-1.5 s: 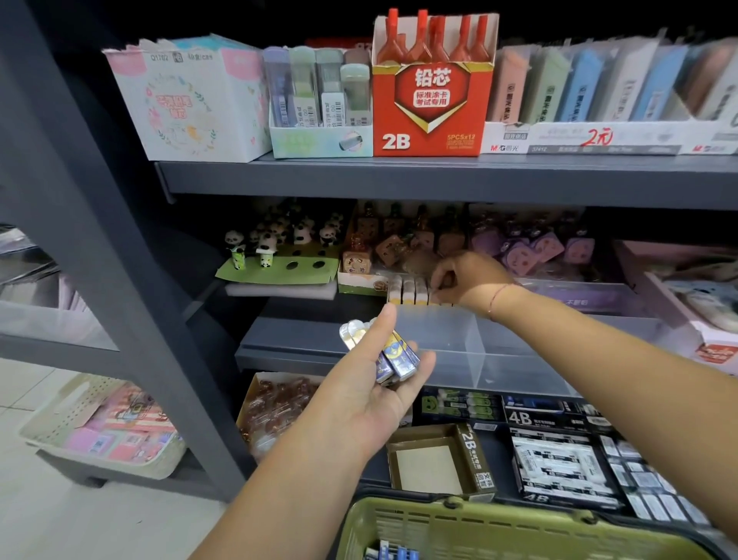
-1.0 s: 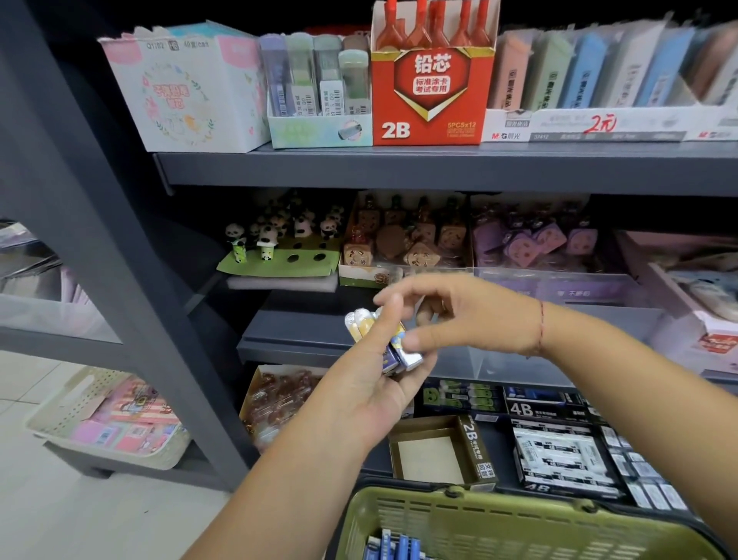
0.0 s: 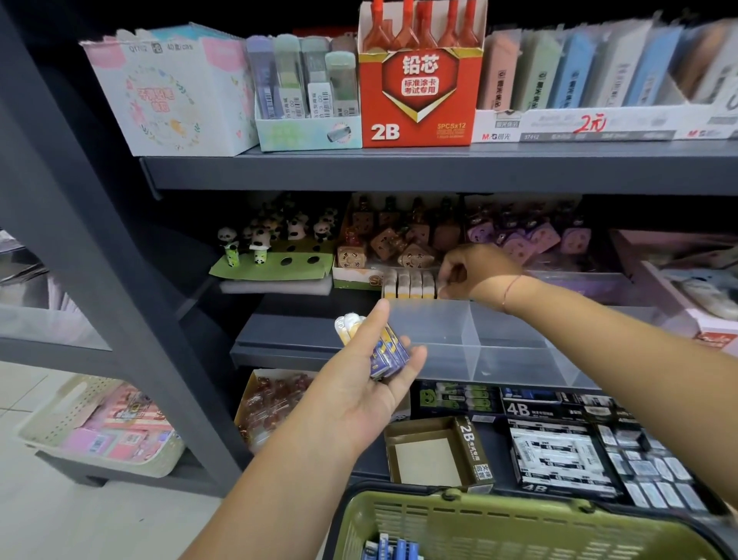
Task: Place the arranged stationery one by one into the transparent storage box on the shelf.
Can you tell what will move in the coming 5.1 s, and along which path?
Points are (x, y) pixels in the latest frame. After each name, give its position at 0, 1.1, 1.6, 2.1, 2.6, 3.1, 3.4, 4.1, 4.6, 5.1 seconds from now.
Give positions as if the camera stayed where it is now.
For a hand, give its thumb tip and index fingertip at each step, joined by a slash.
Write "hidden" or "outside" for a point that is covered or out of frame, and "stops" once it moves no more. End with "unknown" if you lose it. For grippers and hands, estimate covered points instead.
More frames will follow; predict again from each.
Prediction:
bunch of purple and yellow erasers: (376, 345) (377, 346) (378, 347) (376, 347) (378, 346) (372, 341) (362, 344) (338, 348) stops
purple and yellow eraser: hidden (442, 279) (455, 286) (455, 288) hidden hidden hidden (454, 287) stops
purple and yellow eraser: hidden hidden hidden hidden (394, 335) (393, 327) (386, 328) (404, 270) (390, 285) (387, 297)
left hand: (397, 305)/(401, 323) (409, 317)/(406, 324) (406, 321)/(405, 329) (403, 320)/(403, 327) (405, 322)/(409, 320) (398, 316)/(407, 319) (387, 319)/(393, 323) (354, 316)/(356, 322) (357, 319)/(361, 325) (358, 319)/(365, 327)
right hand: (443, 293)/(442, 283) (443, 276)/(438, 258) (455, 282)/(449, 281) (455, 285)/(452, 285) (392, 320)/(379, 319) (392, 326)/(381, 316) (392, 310)/(385, 308) (407, 259)/(399, 250) (389, 282)/(380, 272) (386, 279)/(382, 289)

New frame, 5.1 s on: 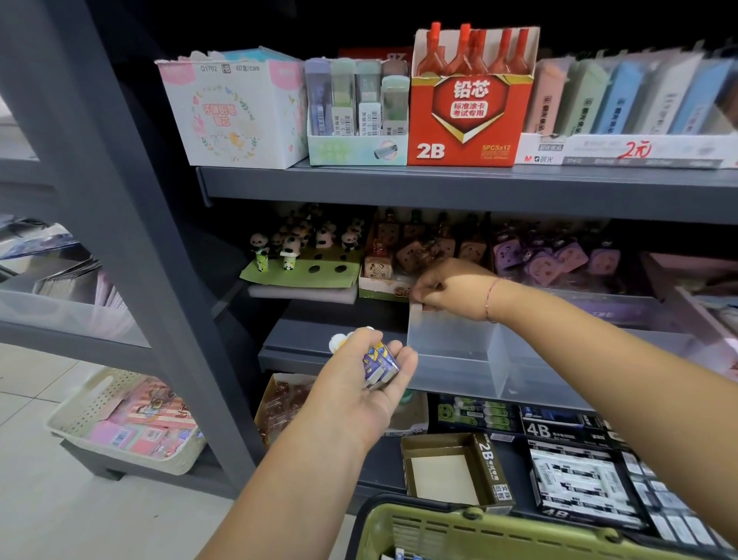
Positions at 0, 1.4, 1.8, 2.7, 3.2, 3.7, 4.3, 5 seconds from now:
bunch of purple and yellow erasers: (374, 360) (380, 365) (381, 365) (384, 341) (378, 362) (378, 360) (377, 356) (384, 361)
purple and yellow eraser: hidden hidden hidden (413, 330) (425, 291) (417, 314) stops
purple and yellow eraser: hidden hidden hidden hidden hidden hidden (414, 303) (433, 306)
left hand: (392, 330)/(396, 338) (406, 338)/(410, 343) (409, 338)/(411, 342) (420, 323)/(424, 328) (393, 327)/(401, 346) (401, 342)/(402, 351) (416, 335)/(415, 341) (409, 323)/(407, 348)
right hand: (415, 292)/(410, 301) (436, 300)/(430, 292) (430, 299)/(424, 296) (423, 324)/(408, 319) (424, 275)/(422, 269) (419, 296)/(418, 300) (412, 282)/(410, 283) (429, 299)/(430, 296)

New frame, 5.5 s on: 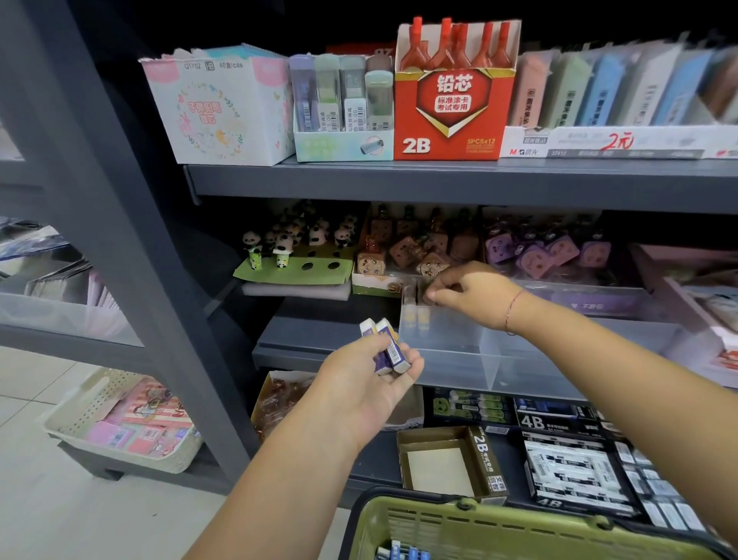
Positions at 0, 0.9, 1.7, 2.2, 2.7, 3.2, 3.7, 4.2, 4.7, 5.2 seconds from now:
purple and yellow eraser: (393, 346) (439, 295) hidden hidden hidden hidden hidden hidden hidden hidden
purple and yellow eraser: hidden (380, 343) (412, 338) (456, 289) (439, 298) (434, 314) stops
left hand: (394, 339)/(408, 340) (394, 332)/(405, 340) (424, 338)/(420, 338) (412, 329)/(398, 316) (413, 331)/(422, 333) (420, 332)/(414, 319) (399, 403)/(396, 388) (358, 536)/(346, 529) (357, 534)/(353, 536) (355, 533)/(355, 543)
right hand: (428, 291)/(427, 296) (438, 295)/(440, 290) (409, 313)/(405, 323) (453, 277)/(450, 274) (437, 294)/(433, 291) (436, 298)/(437, 300) (459, 309)/(452, 307) outside outside outside

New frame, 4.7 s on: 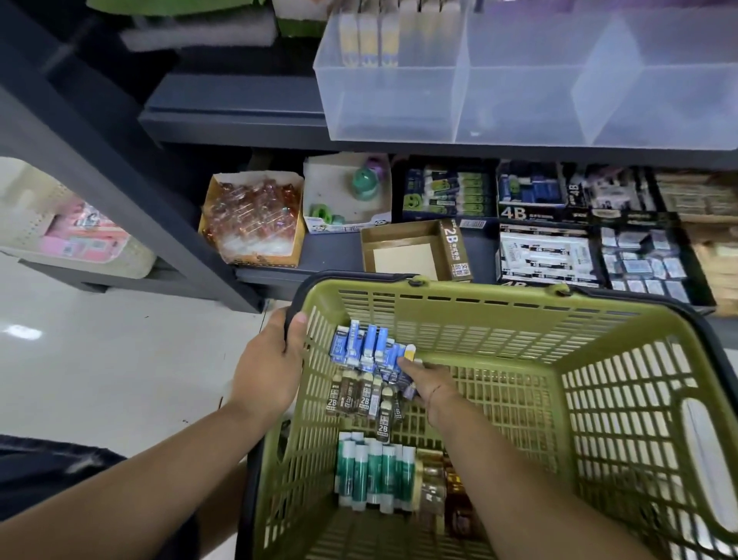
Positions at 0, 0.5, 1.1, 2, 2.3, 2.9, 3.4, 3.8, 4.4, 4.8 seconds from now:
bunch of purple and yellow erasers: (407, 367) (408, 369) (435, 377) (475, 315) (466, 281) (400, 136) (256, 2) (257, 7) (275, 19) (287, 27)
purple and yellow eraser: hidden hidden (454, 411) (533, 385) (536, 354) (581, 140) outside (417, 2) (446, 6) outside
purple and yellow eraser: hidden hidden hidden hidden hidden (449, 136) (328, 8) (329, 7) (341, 17) (352, 27)
left hand: (301, 311)/(304, 316) (299, 310)/(306, 320) (299, 311)/(304, 324) (509, 259)/(501, 273) (499, 250)/(496, 251) (453, 116)/(438, 122) outside/(315, 1) outside/(315, 7) outside/(324, 19) (351, 5)/(337, 24)
right hand: (391, 357)/(408, 372) (386, 349)/(404, 368) (423, 365)/(420, 375) (465, 295)/(427, 300) (466, 259)/(436, 291) (677, 49)/(543, 50) outside outside (440, 6)/outside outside

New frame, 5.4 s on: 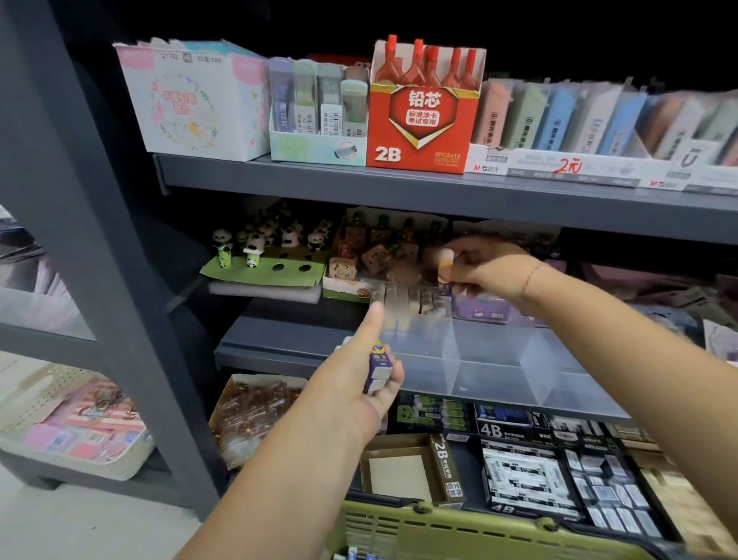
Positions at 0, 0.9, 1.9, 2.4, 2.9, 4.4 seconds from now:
bunch of purple and yellow erasers: (376, 366) (379, 376) (388, 371) (382, 375) (392, 371) (374, 365)
purple and yellow eraser: (445, 271) (421, 302) hidden hidden hidden hidden
purple and yellow eraser: hidden hidden (410, 336) (424, 293) (413, 315) (418, 324)
left hand: (387, 302)/(388, 332) (391, 345)/(389, 348) (422, 338)/(412, 338) (392, 334)/(397, 351) (413, 344)/(413, 348) (399, 345)/(402, 346)
right hand: (443, 278)/(436, 260) (422, 297)/(416, 290) (401, 324)/(396, 322) (427, 279)/(423, 276) (416, 305)/(414, 300) (434, 284)/(432, 282)

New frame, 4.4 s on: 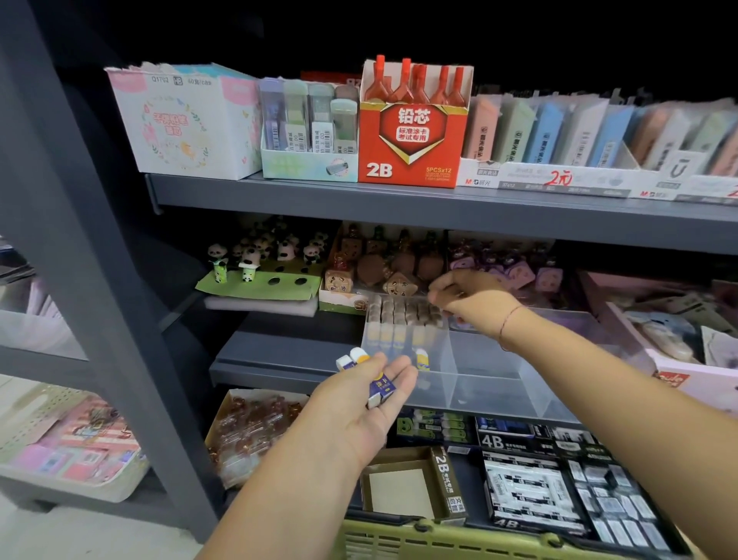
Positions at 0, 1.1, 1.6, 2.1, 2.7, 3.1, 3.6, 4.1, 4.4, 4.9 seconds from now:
bunch of purple and yellow erasers: (370, 380) (357, 382) (359, 381) (361, 381) (360, 380) (359, 380) (360, 380) (360, 383) (357, 382) (353, 371)
left hand: (395, 360)/(398, 361) (379, 360)/(380, 363) (380, 359)/(381, 362) (382, 361)/(376, 363) (380, 358)/(379, 361) (379, 357)/(381, 358) (380, 357)/(380, 359) (380, 360)/(380, 363) (378, 358)/(377, 361) (376, 352)/(370, 356)
right hand: (430, 295)/(427, 294) (423, 315)/(433, 316) (419, 307)/(436, 309) (413, 316)/(415, 319) (434, 313)/(429, 320) (424, 310)/(422, 321) (422, 326)/(420, 328) (427, 334)/(421, 327) (430, 340)/(421, 331) (432, 334)/(423, 334)

